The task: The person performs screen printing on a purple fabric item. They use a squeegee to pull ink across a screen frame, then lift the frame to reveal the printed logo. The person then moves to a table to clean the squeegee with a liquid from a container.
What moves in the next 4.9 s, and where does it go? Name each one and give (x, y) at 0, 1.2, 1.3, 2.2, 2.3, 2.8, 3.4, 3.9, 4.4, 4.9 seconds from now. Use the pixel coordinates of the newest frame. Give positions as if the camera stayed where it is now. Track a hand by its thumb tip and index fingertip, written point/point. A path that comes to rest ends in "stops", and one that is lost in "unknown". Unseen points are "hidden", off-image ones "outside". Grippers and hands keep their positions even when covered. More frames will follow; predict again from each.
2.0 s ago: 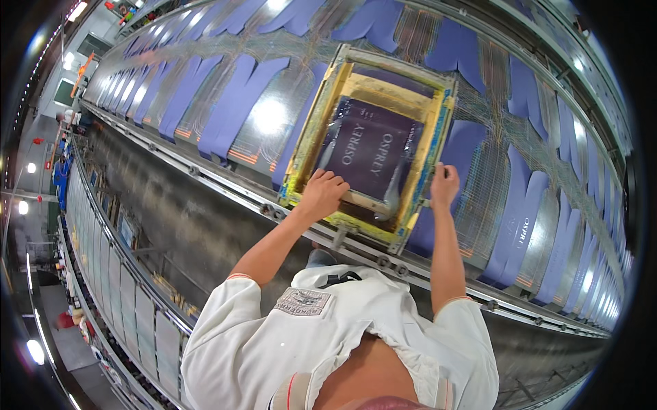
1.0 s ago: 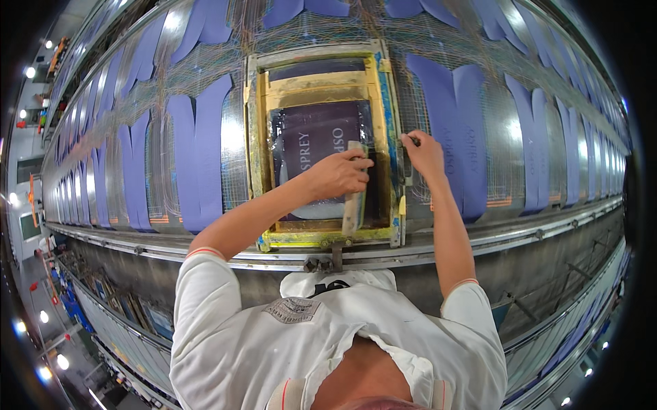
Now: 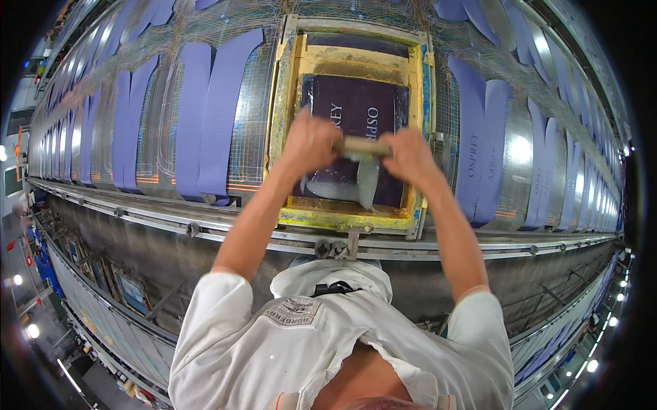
yellow screen printing frame: (352, 128) (352, 128) (352, 128) (352, 128) (352, 128) (352, 128) (352, 128) (356, 128) (354, 128) (205, 127)
wooden-handled squeegee: (361, 148) (364, 178) (370, 140) (362, 181) (362, 176) (372, 40) (351, 233) (396, 221) (357, 240) (115, 237)
left hand: (338, 155)/(333, 145) (343, 184)/(337, 176) (348, 148)/(343, 138) (342, 191)/(335, 182) (340, 184)/(335, 174) (356, 50)/(343, 39) (326, 236)/(316, 231) (367, 232)/(363, 228) (321, 243)/(328, 238) (117, 250)/(113, 249)
right hand: (383, 160)/(385, 150) (386, 189)/(387, 176) (392, 155)/(393, 140) (382, 193)/(383, 180) (385, 188)/(387, 175) (390, 55)/(390, 46) (385, 204)/(387, 189) (482, 170)/(483, 174) (473, 163)/(475, 168) (176, 175)/(189, 178)

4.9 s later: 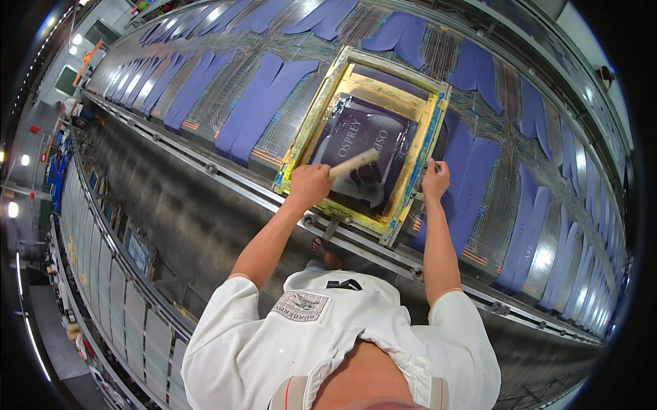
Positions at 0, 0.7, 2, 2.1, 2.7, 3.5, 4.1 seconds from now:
yellow screen printing frame: (365, 146) (350, 134) (348, 126) (348, 126) (348, 126) (348, 126) (345, 140)
wooden-handled squeegee: (346, 167) (344, 92) (359, 65) (360, 63) (322, 113) (349, 73) (295, 154)
left hand: (332, 179)/(325, 176) (332, 92)/(328, 84) (348, 68)/(345, 61) (349, 66)/(347, 59) (311, 113)/(308, 105) (340, 77)/(337, 70) (278, 152)/(279, 143)
right hand: (432, 159)/(433, 166) (398, 92)/(407, 96) (367, 75)/(373, 72) (368, 73)/(374, 70) (335, 121)/(338, 116) (358, 82)/(363, 79) (395, 125)/(398, 134)

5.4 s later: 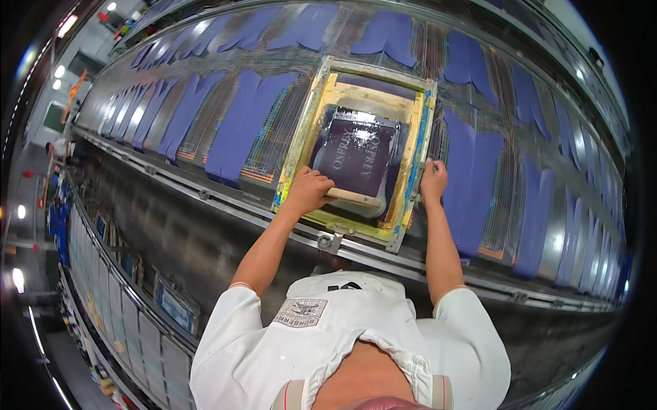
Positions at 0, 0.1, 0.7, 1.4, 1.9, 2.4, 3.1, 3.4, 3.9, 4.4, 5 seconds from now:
yellow screen printing frame: (359, 154) (362, 152) (358, 152) (358, 152) (358, 152) (358, 152) (358, 152) (358, 152) (355, 159) (357, 140) (299, 114)
wooden-handled squeegee: (349, 196) (347, 193) (371, 76) (331, 142) (360, 72) (329, 143) (362, 70) (345, 110) (312, 185) (355, 95) (266, 141)
left hand: (332, 201)/(332, 191) (329, 197)/(329, 187) (357, 84)/(354, 77) (318, 144)/(316, 137) (353, 79)/(349, 70) (317, 145)/(315, 137) (354, 77)/(350, 70) (334, 115)/(332, 108) (293, 183)/(296, 173) (338, 103)/(337, 95) (251, 144)/(254, 134)
right hand: (431, 161)/(431, 169) (430, 156)/(430, 164) (384, 77)/(391, 79) (346, 149)/(348, 142) (370, 81)/(376, 78) (346, 149)/(346, 142) (371, 79)/(377, 77) (357, 119)/(360, 113) (403, 135)/(410, 141) (416, 124)/(420, 132) (347, 102)/(351, 109)

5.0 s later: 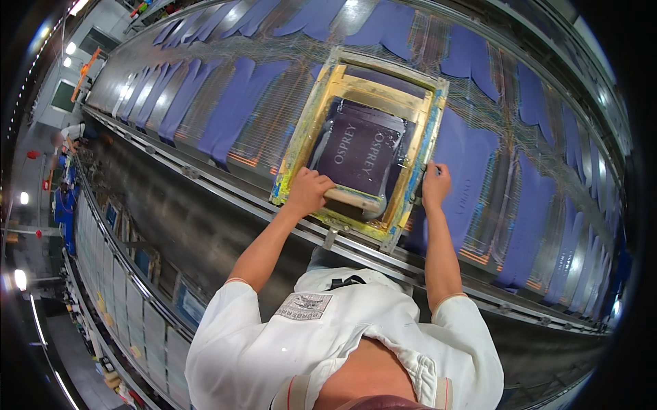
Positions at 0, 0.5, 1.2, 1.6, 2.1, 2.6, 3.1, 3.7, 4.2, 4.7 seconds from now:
yellow screen printing frame: (362, 150) (345, 146) (320, 135) (320, 135) (320, 135) (320, 135) (320, 135) (320, 135) (338, 145) (328, 135)
wooden-handled squeegee: (348, 199) (325, 197) (341, 110) (322, 194) (347, 108) (323, 178) (348, 115) (334, 163) (317, 200) (331, 113)
left hand: (328, 198)/(334, 189) (304, 195)/(305, 185) (329, 118)/(328, 105) (305, 194)/(306, 183) (334, 119)/(335, 101) (309, 178)/(308, 166) (333, 125)/(332, 112) (319, 168)/(316, 155) (297, 198)/(300, 190) (317, 118)/(316, 111)
right hand: (434, 163)/(434, 170) (416, 160)/(417, 165) (355, 123)/(364, 116) (340, 204)/(344, 194) (362, 124)/(369, 117) (343, 189)/(348, 179) (362, 132)/(369, 126) (349, 176)/(355, 167) (416, 156)/(421, 163) (407, 152)/(408, 158)

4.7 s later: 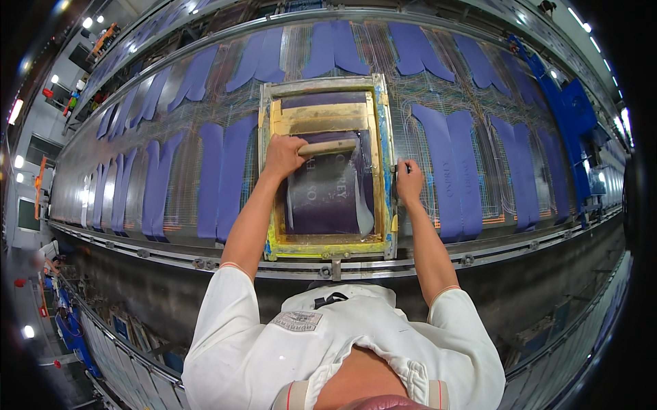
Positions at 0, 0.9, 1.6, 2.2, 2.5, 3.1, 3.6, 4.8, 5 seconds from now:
wooden-handled squeegee: (322, 148) (348, 211) (329, 174) (338, 221) (316, 201) (301, 193) (304, 201) (342, 174) (343, 224)
blue rail-mounted dryer machine: (570, 115) (570, 115) (570, 115) (570, 115) (570, 115) (570, 115) (539, 128) (552, 103) (552, 103)
left hand: (310, 157)/(307, 151) (330, 220)/(329, 213) (316, 188)/(308, 178) (325, 226)/(320, 218) (306, 212)/(302, 202) (284, 203)/(280, 191) (294, 210)/(289, 199) (328, 190)/(321, 179) (329, 234)/(322, 223)
right hand: (401, 158)/(403, 162) (405, 152)/(406, 156) (368, 155)/(375, 152) (358, 222)/(358, 213) (349, 217)/(359, 191) (492, 270)/(495, 266) (540, 247)/(540, 244) (360, 184)/(366, 176) (360, 228)/(362, 217)

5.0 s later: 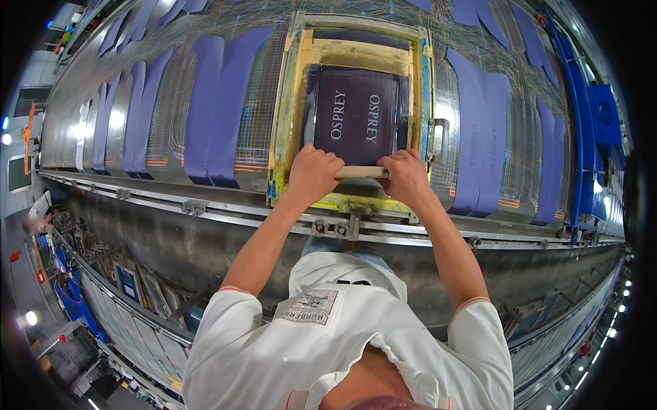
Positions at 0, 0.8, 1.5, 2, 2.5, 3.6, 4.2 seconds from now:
yellow screen printing frame: (354, 118) (354, 118) (353, 118) (355, 120) (357, 114) (273, 109) (239, 117)
wooden-handled squeegee: (360, 172) (367, 70) (355, 185) (361, 100) (353, 186) (205, 106) (247, 71)
left hand: (343, 181)/(337, 168) (352, 86)/(345, 64) (327, 191)/(330, 179) (337, 108)/(333, 98) (327, 184)/(336, 177) (209, 129)/(201, 132) (233, 83)/(228, 75)
right hand: (379, 179)/(383, 168) (387, 88)/(391, 76) (440, 112)/(447, 114) (439, 124)/(440, 132) (447, 113)/(445, 121) (351, 98)/(353, 106) (266, 81)/(278, 69)

